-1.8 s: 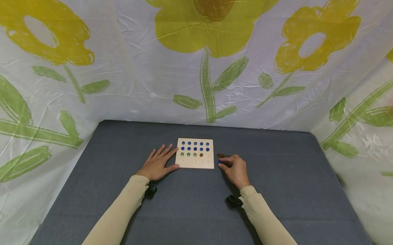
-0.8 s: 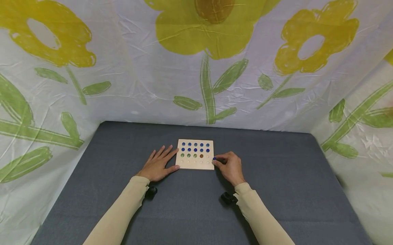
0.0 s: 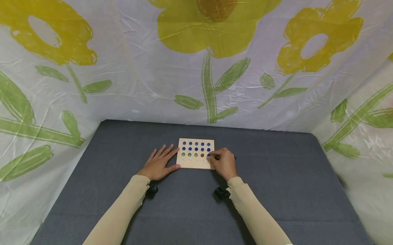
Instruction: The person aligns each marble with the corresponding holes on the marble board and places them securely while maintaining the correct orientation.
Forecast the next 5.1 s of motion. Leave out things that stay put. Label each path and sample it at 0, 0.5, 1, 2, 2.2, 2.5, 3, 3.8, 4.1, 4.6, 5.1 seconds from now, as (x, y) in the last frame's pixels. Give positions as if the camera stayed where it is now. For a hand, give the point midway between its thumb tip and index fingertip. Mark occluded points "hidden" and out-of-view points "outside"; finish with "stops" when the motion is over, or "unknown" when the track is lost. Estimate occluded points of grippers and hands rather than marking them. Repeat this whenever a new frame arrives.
light blue marble: (235, 158) (235, 158) (235, 158) (235, 158) (235, 158) (235, 158) (234, 158) (230, 158) (223, 159) (209, 159) (197, 159)
right hand: (205, 155) (205, 156) (206, 155) (223, 155) (225, 156) (229, 156) (231, 158) (227, 159) (219, 160) (205, 159) (193, 158)

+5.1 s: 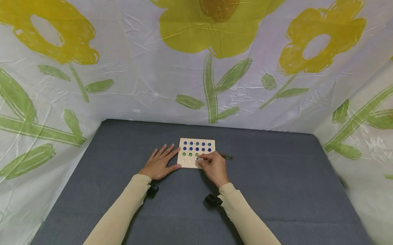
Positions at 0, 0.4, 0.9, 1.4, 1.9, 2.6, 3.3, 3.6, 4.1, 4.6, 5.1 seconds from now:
light blue marble: (198, 159) (191, 159) (186, 159) stops
right hand: (194, 158) (187, 158) (183, 159) (181, 158) (180, 159) (184, 159) (206, 157) (218, 156) (226, 157) stops

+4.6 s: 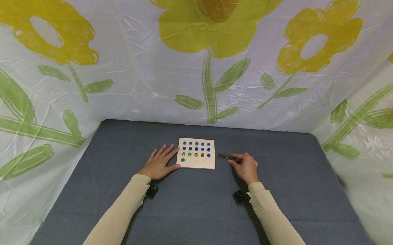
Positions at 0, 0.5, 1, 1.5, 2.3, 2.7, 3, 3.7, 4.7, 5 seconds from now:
reddish orange marble: (231, 157) (230, 158) (224, 159) (210, 160) (193, 160) (190, 159) stops
right hand: (226, 158) (225, 158) (219, 159) (204, 160) (188, 161) (185, 160) (185, 159) (185, 159) (191, 161) (200, 160)

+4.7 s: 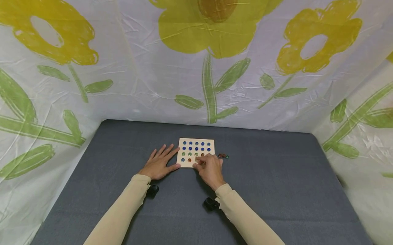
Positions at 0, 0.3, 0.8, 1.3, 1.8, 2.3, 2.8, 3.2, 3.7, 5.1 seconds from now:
green marble: (227, 157) (227, 157) (227, 157) (227, 157) (227, 157) (224, 158) (209, 160) (199, 159) (196, 159) (196, 161)
right hand: (191, 161) (200, 160) (216, 156) (222, 155) (222, 156) (220, 158) (204, 161) (194, 160) (192, 160) (217, 154)

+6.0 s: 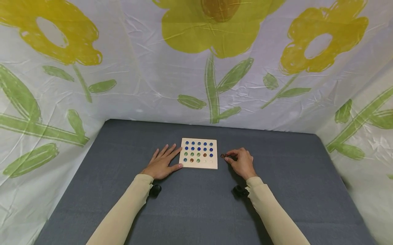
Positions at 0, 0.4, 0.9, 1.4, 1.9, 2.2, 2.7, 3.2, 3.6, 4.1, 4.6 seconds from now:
red marble: (225, 156) (221, 158) (208, 160) (205, 160) stops
right hand: (222, 157) (216, 159) (203, 161) (201, 162) (201, 162) (201, 161) (209, 157) (218, 154) stops

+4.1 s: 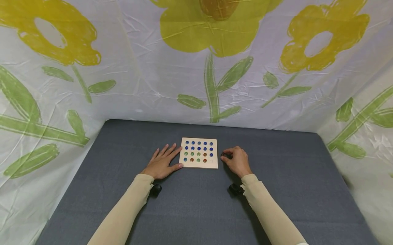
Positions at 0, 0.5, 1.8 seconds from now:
brownish red marble: (222, 155) (223, 155) (212, 160)
right hand: (218, 155) (218, 155) (207, 162)

